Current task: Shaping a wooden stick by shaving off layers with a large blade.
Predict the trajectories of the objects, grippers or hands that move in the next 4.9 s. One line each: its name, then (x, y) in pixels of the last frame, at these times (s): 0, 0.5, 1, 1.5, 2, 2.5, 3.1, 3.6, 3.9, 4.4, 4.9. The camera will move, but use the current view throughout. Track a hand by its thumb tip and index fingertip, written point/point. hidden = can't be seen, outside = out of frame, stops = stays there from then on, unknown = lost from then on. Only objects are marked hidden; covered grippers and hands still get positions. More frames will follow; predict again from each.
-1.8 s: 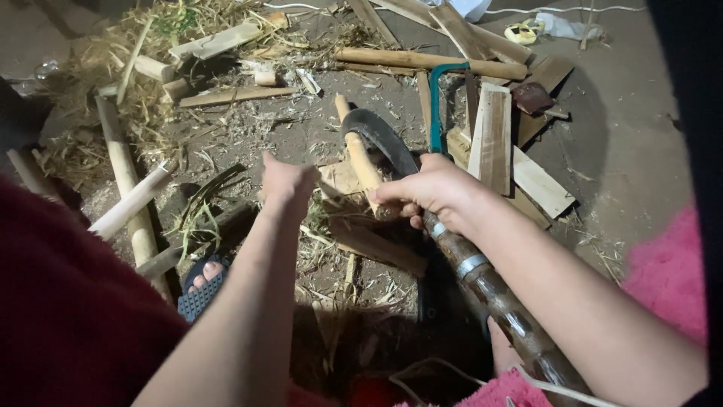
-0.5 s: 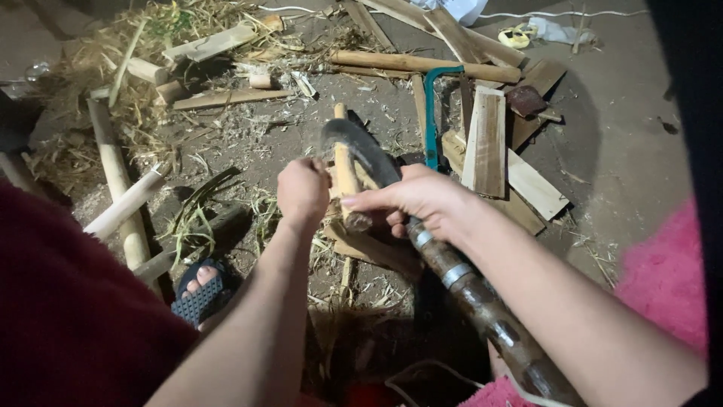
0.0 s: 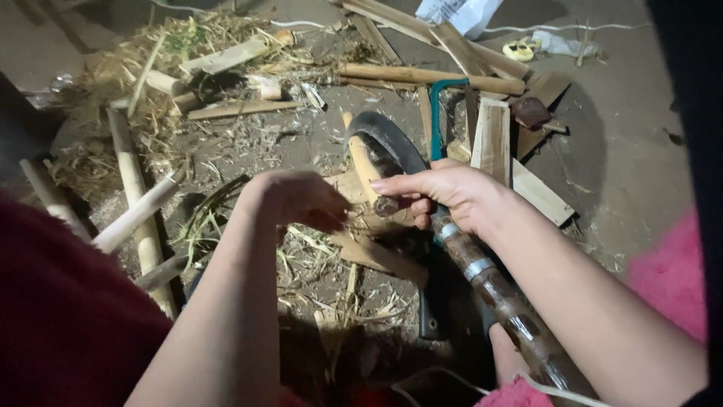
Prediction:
tapered wooden stick: (366, 167) (398, 174) (315, 58) (301, 62) (314, 47) (332, 52) (340, 60) (350, 55) (348, 60) (349, 57) (339, 63)
curved billhook with banded wooden handle: (452, 235) (464, 217) (491, 171) (414, 195) (423, 176) (445, 160) (448, 196) (460, 161) (452, 183) (453, 195) (443, 204)
left hand: (346, 205)/(346, 220) (406, 167)/(388, 175) outside outside outside outside outside outside outside outside outside
right hand: (377, 191)/(396, 189) (409, 139)/(414, 157) (441, 87)/(425, 95) (351, 114)/(353, 123) (348, 86)/(342, 111) (363, 48)/(357, 75) (399, 117)/(395, 134) (391, 57)/(383, 90) (397, 89)/(391, 119) (404, 109)/(403, 128) (396, 124)/(391, 140)

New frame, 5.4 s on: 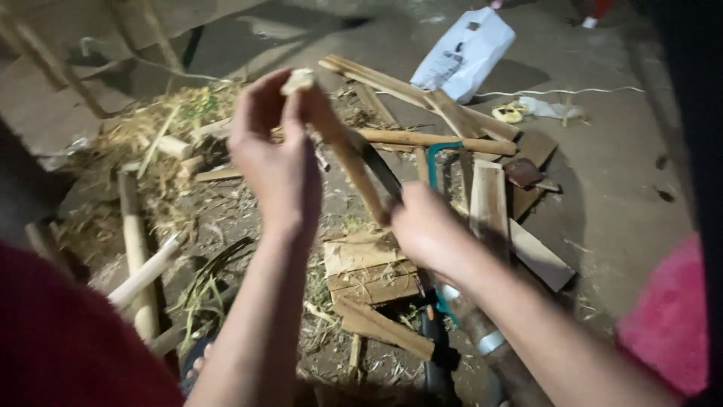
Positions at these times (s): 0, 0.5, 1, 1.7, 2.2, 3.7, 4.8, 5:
tapered wooden stick: (345, 149) (339, 144) (346, 145) (337, 145) (332, 153) (339, 155) (327, 169) (315, 159)
curved billhook with banded wooden handle: (441, 274) (437, 269) (448, 267) (461, 317) (449, 296) (439, 275) (421, 285) (409, 280)
left hand: (305, 97)/(299, 74) (305, 94)/(292, 80) (300, 85)/(294, 63) (284, 84)/(284, 63) (290, 86)/(265, 72) (301, 89)/(288, 71) (284, 129)/(278, 121) (282, 122)/(270, 111)
right hand: (403, 213)/(398, 221) (373, 182)/(364, 208) (384, 185)/(375, 209) (411, 246)/(417, 247) (388, 222)/(392, 230) (384, 208)/(377, 221) (361, 206)/(352, 224) (346, 201)/(340, 211)

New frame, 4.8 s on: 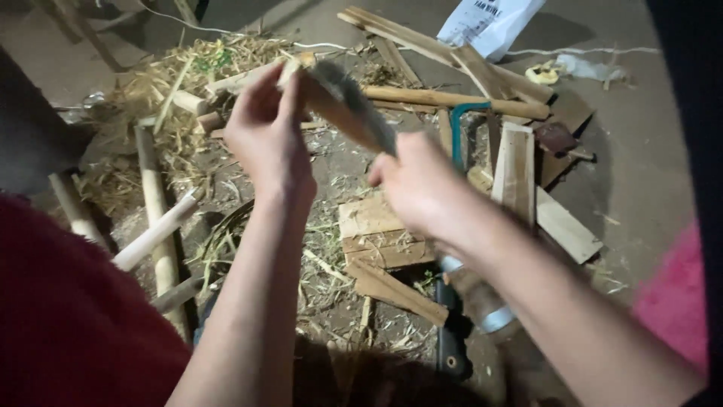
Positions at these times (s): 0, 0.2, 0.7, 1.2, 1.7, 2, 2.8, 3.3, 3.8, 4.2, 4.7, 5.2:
tapered wooden stick: (339, 119) (326, 107) (360, 99) (381, 88) (382, 86) (386, 93) (391, 96) (392, 104) (405, 94) (359, 101) (375, 97) (382, 103)
curved billhook with banded wooden handle: (441, 249) (428, 242) (465, 237) (491, 228) (496, 224) (493, 232) (504, 237) (492, 268) (508, 278) (462, 239) (548, 218) (487, 242)
left hand: (291, 69)/(285, 61) (289, 59)/(275, 46) (318, 41)/(301, 14) (339, 26)/outside (349, 17)/outside (352, 21)/outside (364, 2)/outside (371, 20)/(349, 13) (377, 11)/(364, 8) (324, 16)/(293, 12) (336, 10)/outside (357, 23)/(334, 17)
right hand: (377, 160)/(367, 180) (362, 153)/(353, 165) (399, 153)/(386, 173) (414, 134)/(402, 159) (423, 124)/(407, 151) (425, 140)/(413, 165) (432, 129)/(415, 151) (443, 174)/(437, 181) (447, 196)/(452, 204) (401, 150)/(396, 155) (464, 83)/(451, 69) (415, 132)/(398, 160)

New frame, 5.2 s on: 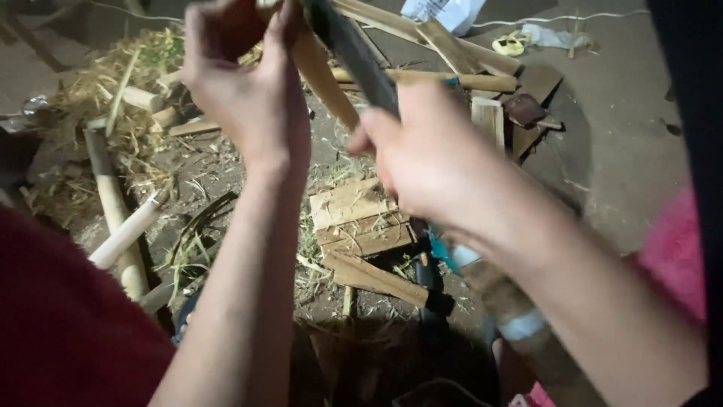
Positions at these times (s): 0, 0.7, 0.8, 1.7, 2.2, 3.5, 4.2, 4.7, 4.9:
tapered wooden stick: (328, 90) (316, 90) (320, 84) (331, 96) (332, 89) (336, 80) (331, 86) (323, 111) (309, 111)
curved billhook with banded wooden handle: (446, 226) (461, 202) (446, 217) (451, 221) (450, 215) (450, 206) (450, 227) (452, 223) (456, 219)
left hand: (289, 6)/(260, 1) (277, 14)/(245, 4) (275, 12)/(245, 6) (296, 27)/outside (291, 12)/outside (286, 17)/outside (289, 25)/outside (277, 71)/(246, 43) (243, 49)/(244, 53)
right hand: (363, 119)/(350, 149) (359, 94)/(349, 122) (354, 93)/(349, 125) (379, 128)/(373, 163) (375, 110)/(368, 141) (374, 118)/(374, 147) (378, 133)/(374, 159) (395, 158)/(394, 176) (401, 154)/(403, 177)

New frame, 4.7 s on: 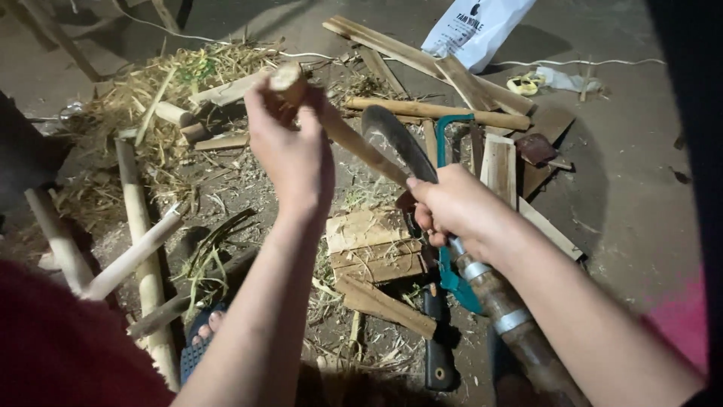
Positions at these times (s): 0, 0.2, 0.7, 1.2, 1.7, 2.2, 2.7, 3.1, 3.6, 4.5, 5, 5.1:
tapered wooden stick: (348, 138) (333, 136) (312, 130) (281, 144) (281, 170) (337, 167) (353, 177) (318, 167) (328, 152) (303, 172) (337, 151) (328, 140)
curved billhook with banded wooden handle: (463, 251) (467, 247) (448, 281) (435, 277) (516, 281) (512, 296) (508, 295) (505, 296) (467, 287) (432, 311) (483, 331) (453, 290)
flat wooden chopping block: (374, 245) (374, 245) (374, 245) (374, 245) (374, 245) (367, 225) (346, 222) (368, 198) (327, 175) stops
short brown wooden slat: (386, 306) (386, 306) (386, 306) (386, 306) (386, 306) (394, 267) (380, 272) (345, 257) hidden hidden hidden hidden
left hand: (309, 99)/(284, 73) (280, 77)/(279, 80) (234, 61)/(241, 47) (166, 120)/(192, 110) (86, 44)/(127, 31) (212, 36)/(249, 75) (275, 47)/(314, 81) (232, 43)/(265, 77) (215, 44)/(252, 55) (183, 102)/(189, 81) (255, 50)/(246, 41) (247, 35)/(252, 45)
right hand: (412, 185)/(410, 203) (418, 182)/(418, 203) (396, 210)/(394, 219) (367, 199)/(370, 201) (463, 214)/(456, 232) (450, 232)/(450, 249) (452, 224)/(445, 241) (447, 230)/(444, 242) (402, 203)/(400, 231) (365, 233)/(367, 236) (424, 254)/(418, 268) (386, 207)/(376, 236)

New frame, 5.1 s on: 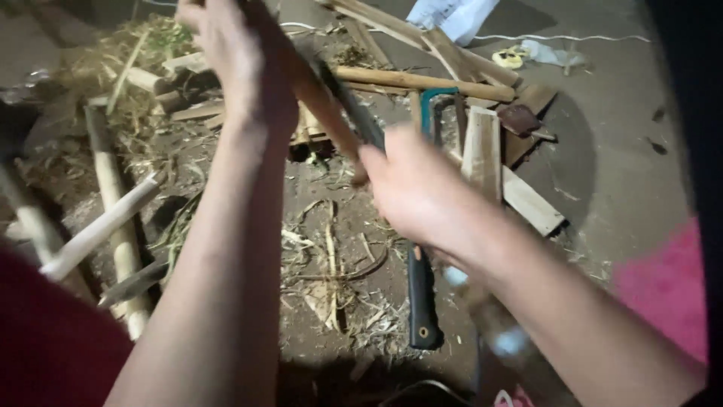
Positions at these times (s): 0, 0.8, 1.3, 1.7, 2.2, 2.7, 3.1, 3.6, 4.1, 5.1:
tapered wooden stick: (316, 99) (306, 119) (313, 99) (335, 114) (348, 120) (337, 111) (323, 113) (340, 113) (335, 112) (290, 152)
curved billhook with banded wooden handle: (441, 251) (440, 279) (436, 249) (442, 243) (453, 254) (448, 246) (435, 243) (460, 254) (474, 263) (449, 271)
left hand: outside outside/(237, 5) (220, 4)/(236, 5) outside/(225, 2) outside/(253, 6) outside (280, 8)/(266, 10) (266, 11)/(278, 7) (314, 48)/(296, 21) (266, 144)/(216, 139)
right hand: (375, 168)/(365, 199) (395, 212)/(387, 223) (371, 170)/(366, 186) (375, 168)/(366, 186) (391, 182)/(377, 188) (388, 153)/(377, 184) (373, 161)/(370, 190) (408, 179)/(399, 195) (438, 208)/(421, 215) (414, 206)/(416, 225)

